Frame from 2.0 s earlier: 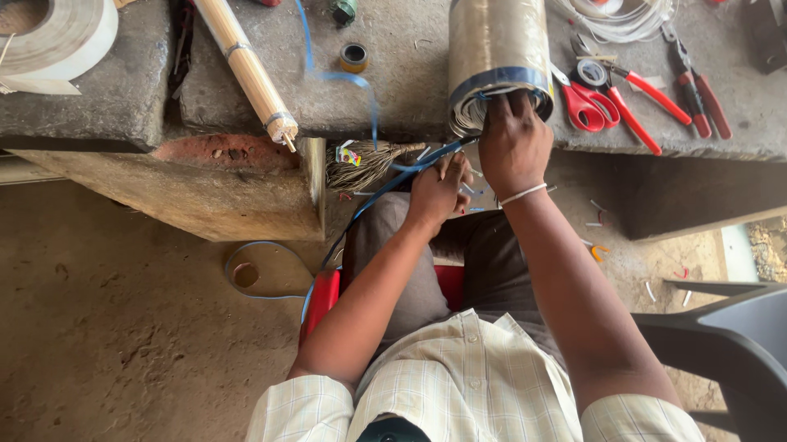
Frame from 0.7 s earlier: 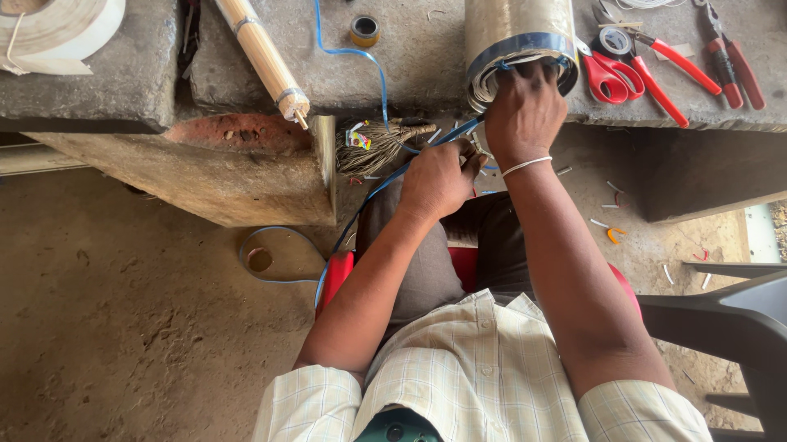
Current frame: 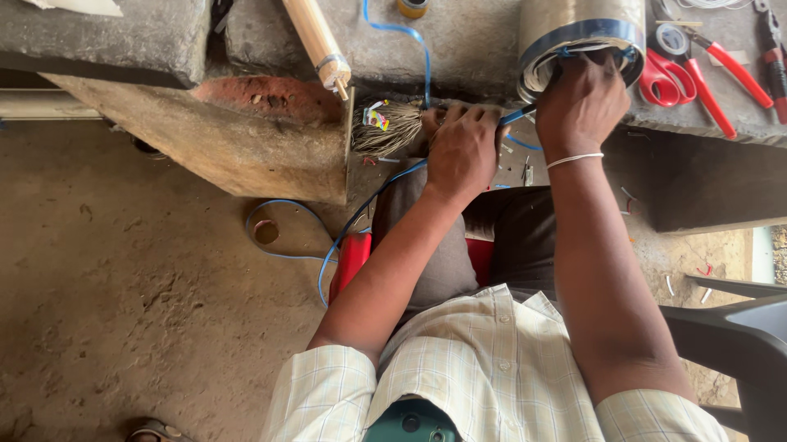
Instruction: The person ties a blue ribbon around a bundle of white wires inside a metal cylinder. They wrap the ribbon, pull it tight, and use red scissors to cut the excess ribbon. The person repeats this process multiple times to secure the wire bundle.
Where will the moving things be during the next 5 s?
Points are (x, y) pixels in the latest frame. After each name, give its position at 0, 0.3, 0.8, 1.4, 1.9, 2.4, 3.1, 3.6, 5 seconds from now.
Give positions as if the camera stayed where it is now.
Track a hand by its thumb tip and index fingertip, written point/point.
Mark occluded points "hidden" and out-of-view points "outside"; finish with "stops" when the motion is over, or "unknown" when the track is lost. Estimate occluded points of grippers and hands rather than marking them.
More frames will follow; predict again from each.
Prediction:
blue ribbon: (514, 117) (516, 118) (517, 116) (518, 129) (529, 136) (548, 139) (564, 114) (545, 142) (600, 117)
blue and black lead cable: (384, 187) (390, 182) (404, 174) (414, 169) (405, 175) (415, 170) (417, 173) (427, 169) (432, 168)
left hand: (504, 127)/(495, 118) (520, 119)/(507, 80) (521, 122)/(515, 81) (512, 111)/(507, 106) (505, 111)/(494, 114) (508, 121)/(503, 111) (511, 146)/(515, 126) (523, 169)/(525, 153) (544, 111)/(533, 72)
right hand: (563, 69)/(563, 60) (562, 75)/(557, 61) (557, 83)/(549, 72) (545, 90)/(553, 75) (506, 126)/(504, 129) (538, 149)/(533, 133) (563, 146)/(561, 145) (538, 165)/(533, 158) (596, 110)/(598, 105)

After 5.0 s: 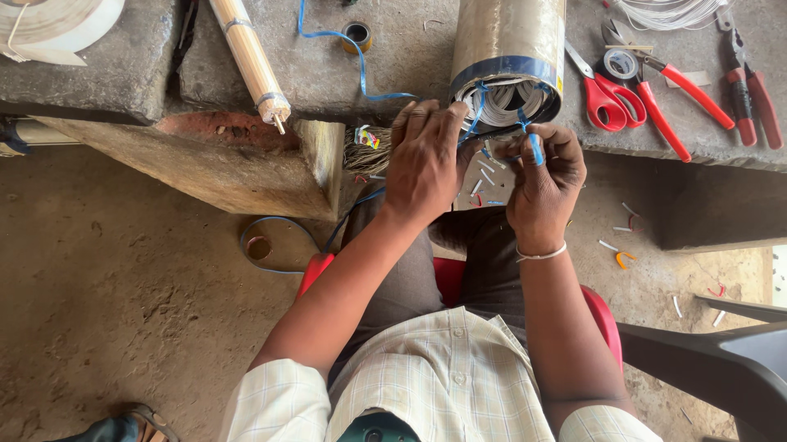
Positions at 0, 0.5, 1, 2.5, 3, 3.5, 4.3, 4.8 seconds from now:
blue ribbon: (534, 145) (472, 135) (472, 137) (474, 139) (473, 141) (474, 142) (478, 130) (480, 126)
blue and black lead cable: (366, 198) (375, 194) (374, 195) (372, 195) (370, 197) (363, 198) (345, 206) (359, 200)
left hand: (477, 141)/(461, 104) (468, 174)/(470, 152) (466, 181)/(467, 159) (465, 178)/(467, 159) (464, 180)/(467, 157) (463, 177)/(467, 155) (461, 142)/(456, 120) (464, 137)/(467, 121)
right hand: (529, 139)/(532, 134) (505, 113)/(509, 109) (498, 100)/(503, 95) (499, 105)/(499, 81) (501, 100)/(500, 88) (496, 105)/(494, 95) (503, 102)/(501, 92) (497, 108)/(492, 100)

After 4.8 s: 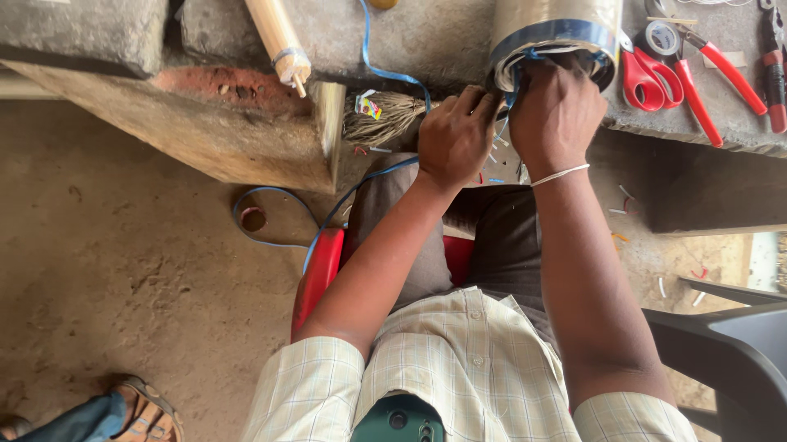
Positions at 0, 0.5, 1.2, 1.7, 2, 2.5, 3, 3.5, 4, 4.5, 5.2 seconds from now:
metal cylinder with white wire windings: (556, 34) (556, 34) (556, 34) (556, 34) (556, 34) (556, 34) (556, 34) (556, 34) (565, 6) outside (539, 21)
blue ribbon: (510, 98) (496, 101) (499, 96) (483, 122) (483, 116) (486, 104) (486, 93) (484, 90) (487, 89) (487, 89) (503, 86)
blue and black lead cable: (379, 173) (389, 170) (390, 169) (380, 175) (379, 171) hidden hidden hidden hidden (468, 108) (468, 108)
left hand: (493, 109)/(498, 92) (498, 109)/(489, 81) (494, 103)/(488, 90) (468, 130)/(466, 116) (462, 118)/(458, 118) (487, 124)/(477, 112) (464, 122)/(478, 102) (482, 111)/(460, 119) (492, 67)/outside (467, 115)/(439, 36) (478, 119)/(490, 91)
right hand: (531, 79)/(526, 70) (528, 77)/(526, 72) (523, 73)/(525, 75) (495, 143)/(488, 132) (483, 130)/(471, 109) (485, 124)/(475, 131) (484, 119)/(477, 123) (486, 110)/(480, 114) (506, 110)/(523, 104) (538, 92)/(562, 71) (502, 127)/(503, 106)

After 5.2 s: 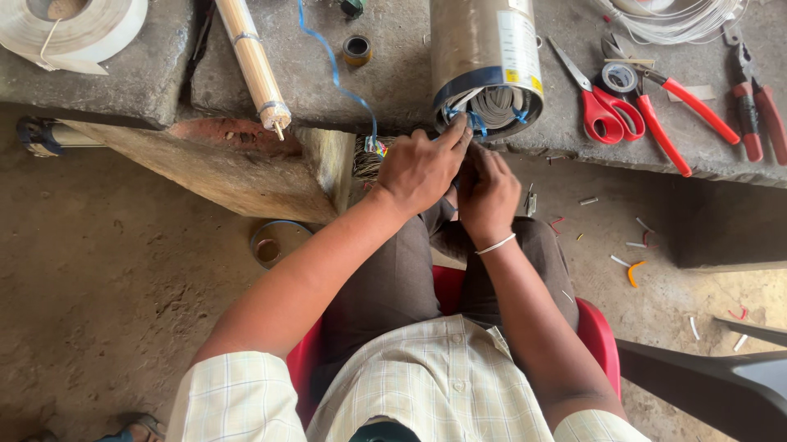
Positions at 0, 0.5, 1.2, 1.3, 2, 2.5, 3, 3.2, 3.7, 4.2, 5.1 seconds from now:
blue ribbon: (475, 125) (476, 144) (462, 146) (462, 146) (463, 139) (463, 138) (468, 142) (471, 142) (489, 161) (477, 160) (484, 134)
left hand: (451, 156)/(461, 131) (451, 151)/(448, 144) (451, 137)/(451, 138) (448, 139)/(448, 137) (456, 140)/(452, 136) (453, 138)/(453, 130) (452, 141)/(459, 124) (451, 143)/(457, 120) (451, 139)/(459, 119) (448, 137)/(459, 108) (454, 136)/(467, 124)
right hand: (471, 162)/(469, 144) (474, 157)/(490, 138) (470, 161)/(460, 171) (470, 164)/(456, 173) (463, 155)/(459, 179) (468, 153)/(462, 180) (481, 153)/(470, 163) (485, 150)/(479, 157) (479, 142)/(475, 150) (478, 151)/(472, 153) (477, 152)/(478, 147)

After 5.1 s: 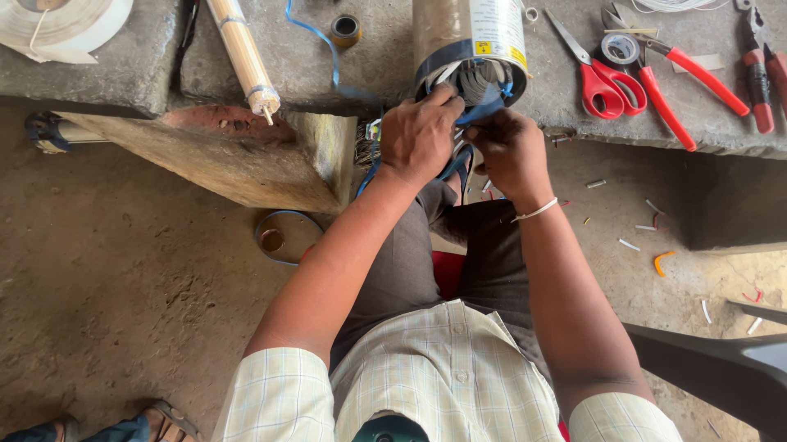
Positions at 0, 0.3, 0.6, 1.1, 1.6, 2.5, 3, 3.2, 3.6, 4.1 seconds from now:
blue ribbon: (480, 113) (480, 116) (481, 106) (456, 124) (471, 82) (459, 95) (450, 112) (455, 101) (435, 116) (469, 120)
left hand: (447, 115)/(460, 102) (446, 114)/(460, 92) (447, 114)/(455, 91) (459, 170)/(462, 152) (461, 117)/(469, 103) (453, 130)/(447, 122) (446, 145)/(439, 146) (463, 122)/(467, 130) (468, 103)/(474, 109) (454, 151)/(476, 131)
right hand: (472, 132)/(473, 127) (470, 125)/(464, 125) (467, 134)/(461, 126) (461, 139)/(458, 123) (455, 131)/(454, 130) (459, 131)/(455, 127) (463, 136)/(458, 126) (461, 138)/(467, 117) (447, 179)/(456, 165) (480, 164)/(475, 152)

